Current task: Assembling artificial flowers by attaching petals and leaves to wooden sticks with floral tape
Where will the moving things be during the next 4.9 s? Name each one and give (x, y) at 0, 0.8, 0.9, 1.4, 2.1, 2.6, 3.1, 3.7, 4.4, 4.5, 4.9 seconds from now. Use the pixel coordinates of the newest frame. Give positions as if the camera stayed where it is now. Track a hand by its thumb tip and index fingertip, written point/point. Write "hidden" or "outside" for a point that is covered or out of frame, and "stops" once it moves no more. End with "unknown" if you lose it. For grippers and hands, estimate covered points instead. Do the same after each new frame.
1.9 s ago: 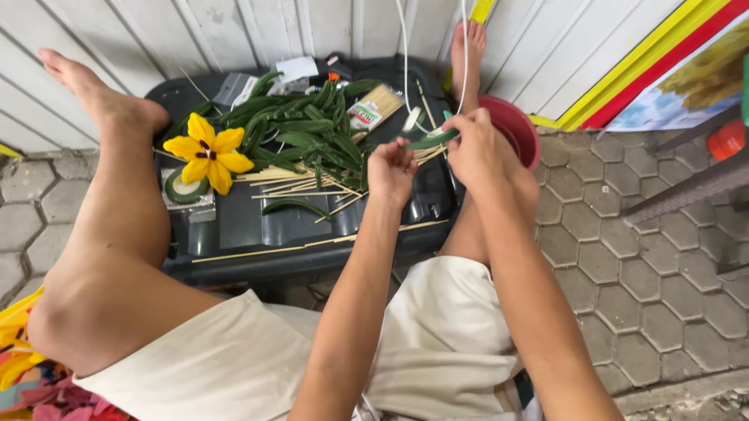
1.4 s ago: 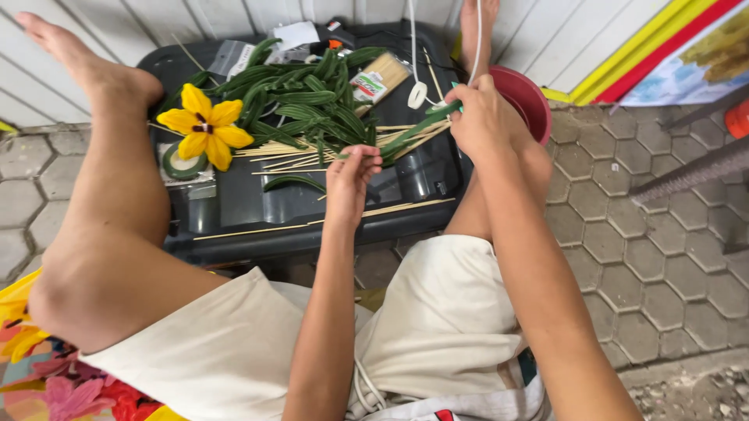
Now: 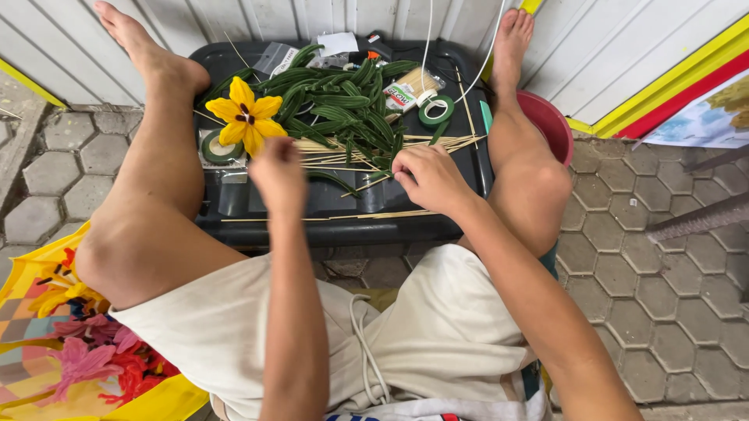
yellow artificial lily: (246, 117) (282, 121) (288, 124) (304, 123) (314, 115) (362, 144) (319, 133) (316, 128) (322, 133) (320, 133) (331, 138)
strip of green floral tape: (380, 175) (417, 168) stops
long wooden stick: (260, 220) (260, 220) (260, 220) (339, 218) (332, 223) (376, 197) (372, 171) (339, 188) (345, 191) (344, 196) (353, 198)
left hand: (289, 150)/(294, 146) (262, 141)/(260, 111) (273, 142)/(272, 114) (295, 150)/(287, 128) (320, 138)/(321, 133) (350, 166)/(354, 153) (311, 152)/(331, 159) (323, 151)/(338, 136) (328, 154)/(347, 143) (326, 154)/(347, 150) (335, 159)/(356, 168)
right hand: (395, 176)/(401, 174) (314, 228)/(312, 220) (316, 230)/(317, 227) (365, 217)/(363, 213) (370, 189)/(364, 191) (402, 178)/(404, 179) (368, 182)/(369, 182) (361, 203)/(349, 199) (360, 202)/(348, 202) (356, 205)/(346, 205) (362, 206)/(354, 214)

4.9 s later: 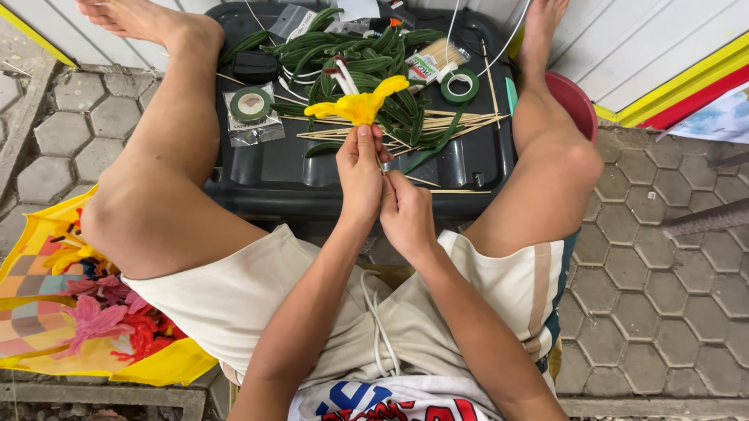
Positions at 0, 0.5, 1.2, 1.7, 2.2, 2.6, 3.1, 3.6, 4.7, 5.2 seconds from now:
yellow artificial lily: (358, 104) (360, 108) (374, 100) (365, 106) (363, 111) (368, 116) (363, 116) (323, 89) (415, 126) (413, 121)
strip of green floral tape: (440, 140) (440, 140) (440, 140) (440, 140) (440, 140) (440, 140) (440, 140) (440, 140) (413, 153) (390, 145)
long wooden stick: (383, 167) (382, 168) (405, 200) (398, 207) (387, 177) (387, 183) (391, 206) hidden hidden hidden
left hand: (361, 127)/(383, 138) (365, 128)/(384, 141) (374, 127)/(395, 117) (364, 131)/(384, 143) (365, 133)/(386, 156) (369, 138)/(386, 163) (365, 137)/(381, 160) (324, 126)/(336, 123) (417, 162)/(404, 143) (399, 147)/(403, 144)
right hand: (386, 178)/(378, 186) (385, 174)/(379, 188) (403, 173)/(391, 193) (391, 183)/(383, 205) (390, 183)/(385, 207) (390, 185)/(378, 208) (383, 182)/(375, 203) (401, 181)/(401, 170) (444, 161)/(430, 149) (435, 148)/(448, 131)

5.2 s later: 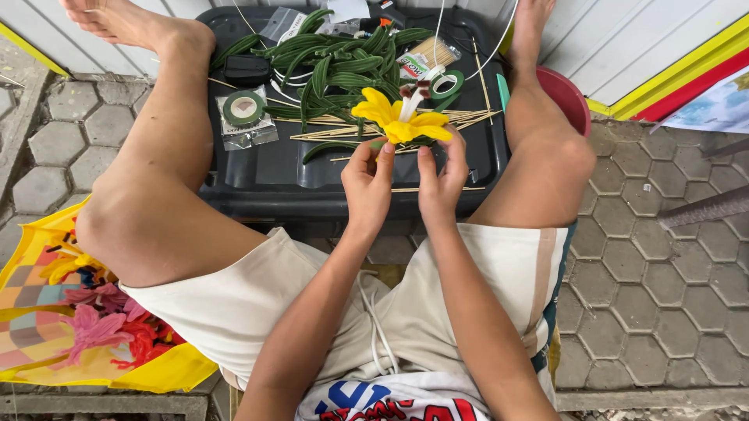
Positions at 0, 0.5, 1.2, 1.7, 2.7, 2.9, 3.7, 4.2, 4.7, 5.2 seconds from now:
yellow artificial lily: (400, 119) (386, 118) (404, 119) (407, 125) (415, 129) (419, 134) (416, 132) (418, 134) (403, 123) (422, 148)
strip of green floral tape: (379, 144) (369, 144) (387, 151) (401, 151) (407, 154) (409, 155) (414, 154) (409, 156) (398, 149) (404, 158)
long wooden stick: hidden hidden (369, 208) hidden hidden (356, 203) (356, 206) (355, 203) (341, 194) (374, 225)
left hand: (388, 146)/(391, 143) (380, 143)/(382, 149) (392, 154)/(393, 138) (391, 156)/(398, 152) (398, 156)/(404, 147) (398, 153)/(410, 151) (397, 161)/(407, 150) (398, 153)/(408, 149) (385, 140)/(389, 155) (404, 166)/(403, 189)
right hand: (423, 145)/(435, 128) (395, 151)/(396, 130) (406, 148)/(404, 147) (414, 153)/(415, 154) (420, 157)/(419, 166) (418, 159)/(421, 170) (428, 159)/(423, 171) (417, 160)/(414, 168) (402, 156)/(403, 155) (405, 175)/(413, 163)

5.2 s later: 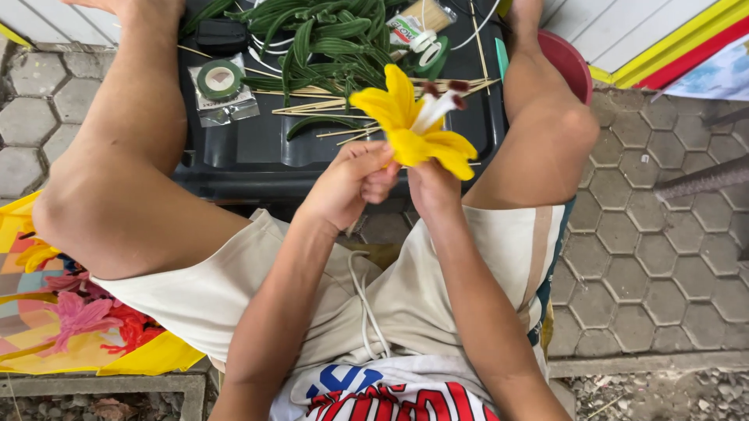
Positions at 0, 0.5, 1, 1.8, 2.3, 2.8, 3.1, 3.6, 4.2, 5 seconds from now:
yellow artificial lily: (413, 124) (419, 124) (417, 104) (413, 115) (434, 113) (432, 122) (429, 120) (441, 107) (406, 115) (444, 118)
strip of green floral tape: (393, 134) (400, 144) (403, 130) (396, 138) (411, 132) (406, 142) (410, 145) (411, 128) (406, 150) (416, 143)
long wooden stick: (363, 208) (351, 202) (339, 195) hidden hidden hidden hidden (330, 185) (392, 219) (394, 196)
left hand: (393, 145)/(392, 170) (391, 134)/(386, 139) (400, 141)/(400, 135) (389, 140)/(398, 162) (406, 151)/(404, 135) (402, 151)/(408, 160) (407, 149)/(411, 169) (398, 144)/(400, 137) (410, 163)/(423, 182) (404, 147)/(413, 162)
right hand: (395, 153)/(404, 140) (408, 146)/(422, 122) (409, 132)/(412, 131) (401, 136)/(397, 135) (412, 134)/(427, 115) (414, 145)/(420, 123) (411, 149)/(403, 142) (417, 136)/(416, 131) (405, 156)/(403, 153) (423, 146)/(424, 130)

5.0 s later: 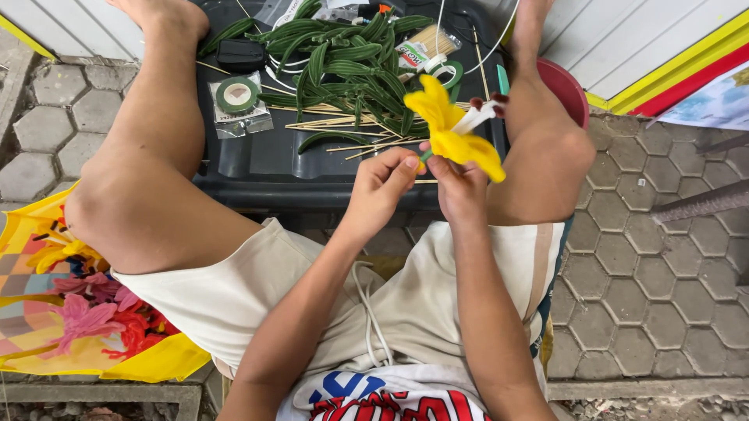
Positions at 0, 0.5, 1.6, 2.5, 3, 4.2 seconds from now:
yellow artificial lily: (453, 131) (454, 119) (422, 135) (440, 136) (423, 117) (439, 124)
strip of green floral tape: (426, 154) (435, 140) hidden hidden (412, 144) (424, 152)
long wooden stick: (402, 204) (403, 192) (390, 201) (362, 200) hidden hidden
green chenille leaf: (329, 137) (321, 138) hidden hidden hidden (493, 132)
left hand: (414, 157)/(423, 171) (358, 139)/(356, 129) (402, 145)/(398, 130) (411, 158)/(418, 154) (406, 147)/(413, 141) (419, 156)/(430, 167)
right hand: (432, 158)/(433, 142) (438, 140)/(438, 136) (412, 160)/(419, 142) (419, 154)/(429, 145) (418, 149)/(422, 142) (432, 149)/(442, 138)

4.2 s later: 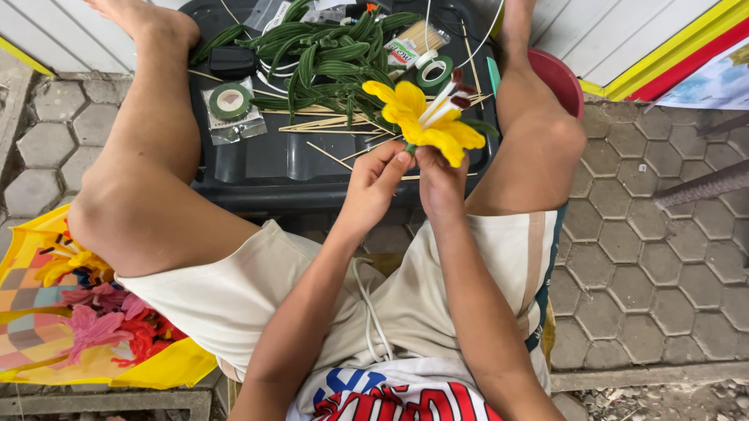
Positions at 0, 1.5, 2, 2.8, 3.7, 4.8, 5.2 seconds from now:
yellow artificial lily: (424, 120) (423, 129) (437, 117) (414, 106) (395, 93) (432, 114) (432, 133)
strip of green floral tape: (411, 149) (404, 155) (410, 138) (388, 137) (384, 134) (404, 143) (411, 159)
long wooden stick: hidden (370, 222) (345, 192) (334, 188) hidden (352, 198) (385, 220)
green chenille leaf: (474, 125) hidden hidden (465, 159) (422, 120) (467, 157) (369, 118)
left hand: (405, 152)/(416, 163) (398, 157)/(402, 171) (405, 155)/(403, 144) (379, 146)/(386, 138) (370, 133)/(382, 146) (391, 147)/(401, 153) (406, 164)/(412, 177)
right hand: (419, 145)/(428, 135) (409, 153)/(401, 157) (413, 141)/(415, 135) (401, 157)/(409, 139) (389, 141)/(388, 139) (410, 149)/(410, 138) (416, 162)/(412, 157)

